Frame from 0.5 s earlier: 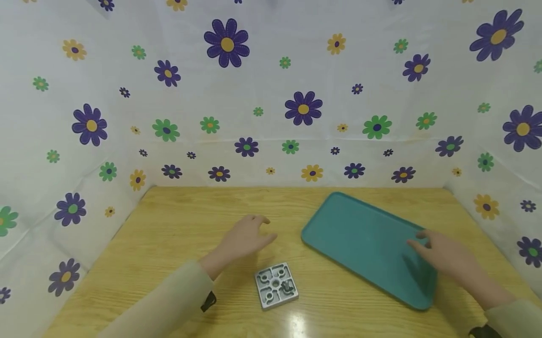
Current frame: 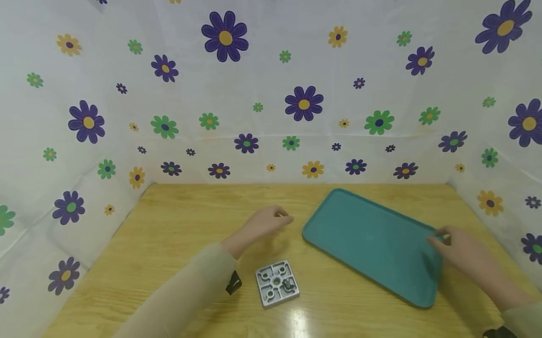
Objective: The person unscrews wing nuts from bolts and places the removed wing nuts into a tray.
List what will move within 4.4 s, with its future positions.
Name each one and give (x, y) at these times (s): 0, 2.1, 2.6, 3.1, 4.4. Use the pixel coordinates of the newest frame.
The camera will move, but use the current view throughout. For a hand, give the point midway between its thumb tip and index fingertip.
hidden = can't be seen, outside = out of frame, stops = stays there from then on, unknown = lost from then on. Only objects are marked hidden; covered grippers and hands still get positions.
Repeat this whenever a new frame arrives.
teal plastic tray: (374, 244) (366, 238) (358, 229) (342, 221) (312, 218)
left hand: (281, 215) (290, 225) (283, 224) (271, 221) (247, 230)

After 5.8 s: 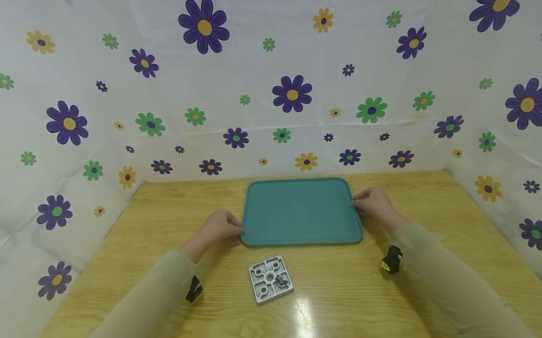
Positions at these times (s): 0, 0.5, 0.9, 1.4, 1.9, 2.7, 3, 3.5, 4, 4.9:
square gray metal plate with bolt: (270, 278) (270, 278) (270, 278) (270, 278) (270, 278) (271, 279) (271, 279) (272, 279) (277, 276) (291, 261)
metal wing nut: (281, 280) (281, 280) (281, 280) (281, 280) (281, 280) (281, 280) (282, 279) (283, 280) (289, 278) (301, 263)
left hand: (236, 227) (232, 228) (230, 235) (230, 246) (237, 258) (251, 271) (255, 275) (256, 278) (260, 277) (273, 260)
right hand: (340, 201) (339, 200) (331, 206) (314, 220) (297, 238) (280, 262) (277, 265) (277, 271) (281, 268) (294, 251)

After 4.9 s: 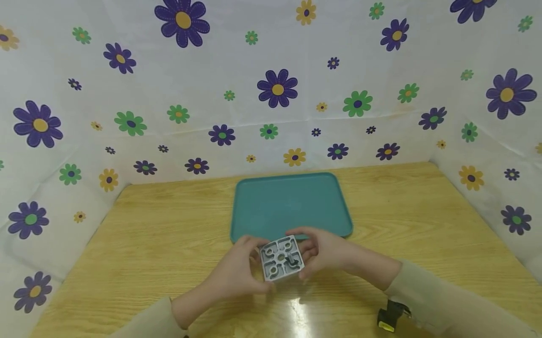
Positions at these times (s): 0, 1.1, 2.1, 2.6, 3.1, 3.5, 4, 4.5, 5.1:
square gray metal plate with bolt: (281, 258) (294, 255) (295, 250) (296, 252) stops
metal wing nut: (291, 260) (303, 257) stops
left hand: (263, 259) (275, 255) (277, 251) (277, 252) (278, 252) (278, 252) (278, 245) (290, 246) (300, 252)
right hand: (284, 248) (294, 245) stops

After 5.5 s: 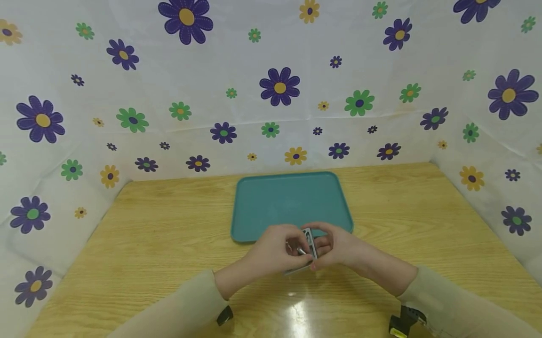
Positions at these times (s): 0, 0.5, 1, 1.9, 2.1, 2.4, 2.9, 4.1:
left hand: (299, 251) (295, 246) (298, 246) (296, 248) (295, 247) (293, 245) (294, 240) (295, 247)

